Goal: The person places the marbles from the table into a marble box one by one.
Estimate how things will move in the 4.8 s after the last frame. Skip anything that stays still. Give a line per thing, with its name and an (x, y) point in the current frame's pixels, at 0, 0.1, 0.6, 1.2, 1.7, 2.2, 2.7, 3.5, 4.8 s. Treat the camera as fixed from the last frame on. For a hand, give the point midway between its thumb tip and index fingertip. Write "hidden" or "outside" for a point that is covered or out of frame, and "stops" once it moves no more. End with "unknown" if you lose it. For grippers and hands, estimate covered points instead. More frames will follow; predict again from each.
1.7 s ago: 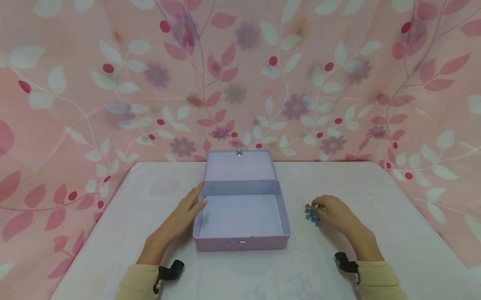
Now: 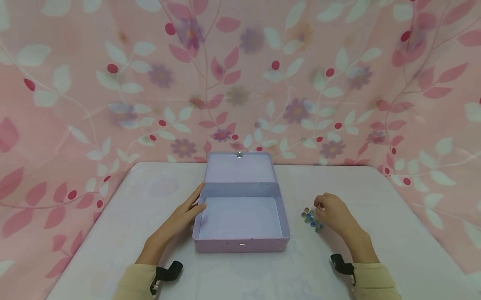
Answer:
blue glass marble: (319, 207) (318, 204) (309, 198) (291, 193) (269, 203) (260, 214) (261, 218) (212, 201) (212, 201)
right hand: (316, 209) (314, 207) (303, 200) (287, 195) (264, 207) (254, 218) (256, 223) (257, 226) (279, 200)

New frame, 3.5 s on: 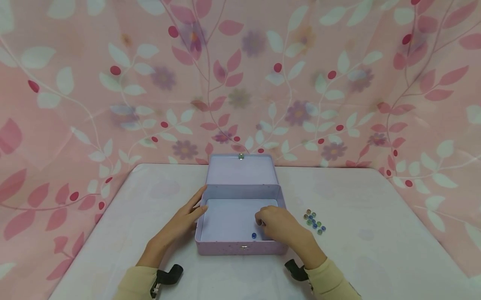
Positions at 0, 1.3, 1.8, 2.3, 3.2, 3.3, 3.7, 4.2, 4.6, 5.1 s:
blue glass marble: (324, 228) (324, 228) (324, 228) (324, 228) (324, 228) (324, 228) (323, 225) (323, 222) (323, 212) (317, 200)
right hand: (259, 228) (281, 202) (306, 204) (324, 213) (336, 221) (332, 222) (324, 226) (322, 225) (321, 216) (313, 204)

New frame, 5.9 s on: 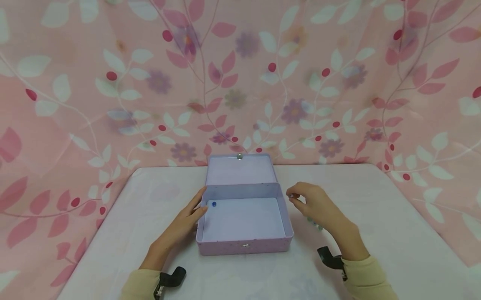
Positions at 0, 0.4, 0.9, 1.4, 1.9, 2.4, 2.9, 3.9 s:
blue glass marble: (292, 197) (280, 202) (268, 214) (265, 220) (265, 222) (265, 229) (237, 205) (237, 205)
right hand: (288, 199) (277, 206) (264, 218) (261, 223) (262, 226) (262, 225) (261, 224) (287, 199)

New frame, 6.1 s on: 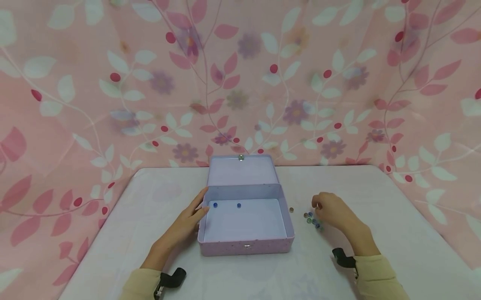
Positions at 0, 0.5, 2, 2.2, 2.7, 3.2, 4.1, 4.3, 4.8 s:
blue-green glass marble: (317, 207) (313, 198) (267, 218) (268, 219) (267, 221) (268, 224) (223, 210) stops
right hand: (315, 210) (310, 202) (263, 224) (263, 226) (266, 225) (268, 225) (277, 209) (286, 203) (308, 207)

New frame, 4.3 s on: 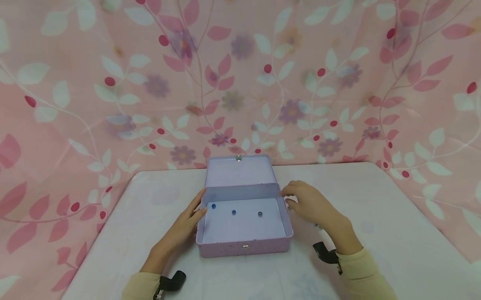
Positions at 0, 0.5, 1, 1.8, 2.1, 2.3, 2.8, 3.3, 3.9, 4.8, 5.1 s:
green glass marble: hidden hidden hidden (317, 216) (318, 216) (317, 215) (316, 207) (310, 198) (296, 196) (268, 209) (264, 216)
right hand: (283, 202) (305, 206) (318, 218) (317, 220) (318, 219) (318, 219) (315, 212) (307, 202) (292, 198) (265, 214) (261, 221)

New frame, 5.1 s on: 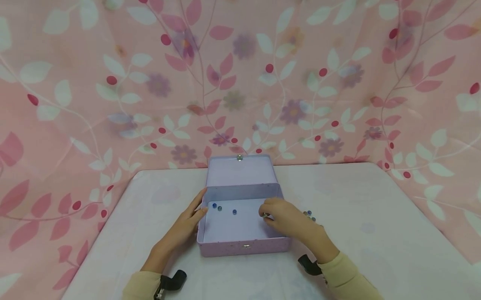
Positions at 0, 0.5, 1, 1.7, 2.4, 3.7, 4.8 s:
green glass marble: (266, 216) (266, 221) (266, 224) (252, 225) stops
right hand: (262, 221) (263, 224) (266, 223) (260, 219) (288, 201) (323, 230) (319, 224)

